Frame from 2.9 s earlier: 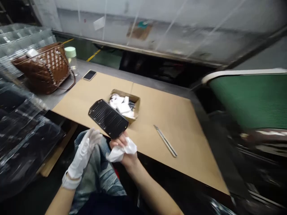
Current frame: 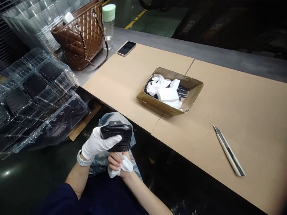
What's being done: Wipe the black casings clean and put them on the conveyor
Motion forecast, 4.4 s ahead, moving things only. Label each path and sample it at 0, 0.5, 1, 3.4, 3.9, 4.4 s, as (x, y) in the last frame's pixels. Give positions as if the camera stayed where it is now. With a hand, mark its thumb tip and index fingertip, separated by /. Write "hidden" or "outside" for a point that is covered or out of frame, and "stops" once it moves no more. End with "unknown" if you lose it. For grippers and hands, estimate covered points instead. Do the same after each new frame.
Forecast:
black ribbed casing: (117, 136) (107, 124) (113, 127) (115, 127) (115, 129) (113, 129)
white wiping cloth: (121, 167) (120, 149) (126, 142) (121, 156) (128, 152) (179, 101)
left hand: (121, 137)/(123, 129) (101, 121)/(104, 112) (109, 121)/(118, 119) unknown
right hand: (115, 145)/(121, 159) (118, 137)/(117, 140) (118, 145)/(127, 123) (116, 141)/(117, 129) (126, 137)/(126, 128) (204, 73)/(203, 67)

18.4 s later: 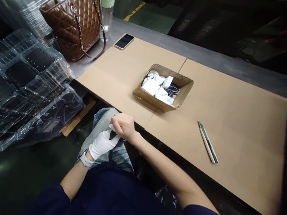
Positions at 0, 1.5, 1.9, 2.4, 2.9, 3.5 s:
black ribbed casing: (113, 134) (107, 125) (114, 135) (118, 143) (118, 145) (116, 143)
white wiping cloth: (112, 126) (121, 128) (121, 146) (127, 150) (129, 153) (128, 145)
right hand: (111, 119)/(111, 127) (121, 127)/(122, 116) (130, 131)/(115, 125) (137, 142)/(117, 130) (146, 143)/(122, 137) (138, 136)/(121, 135)

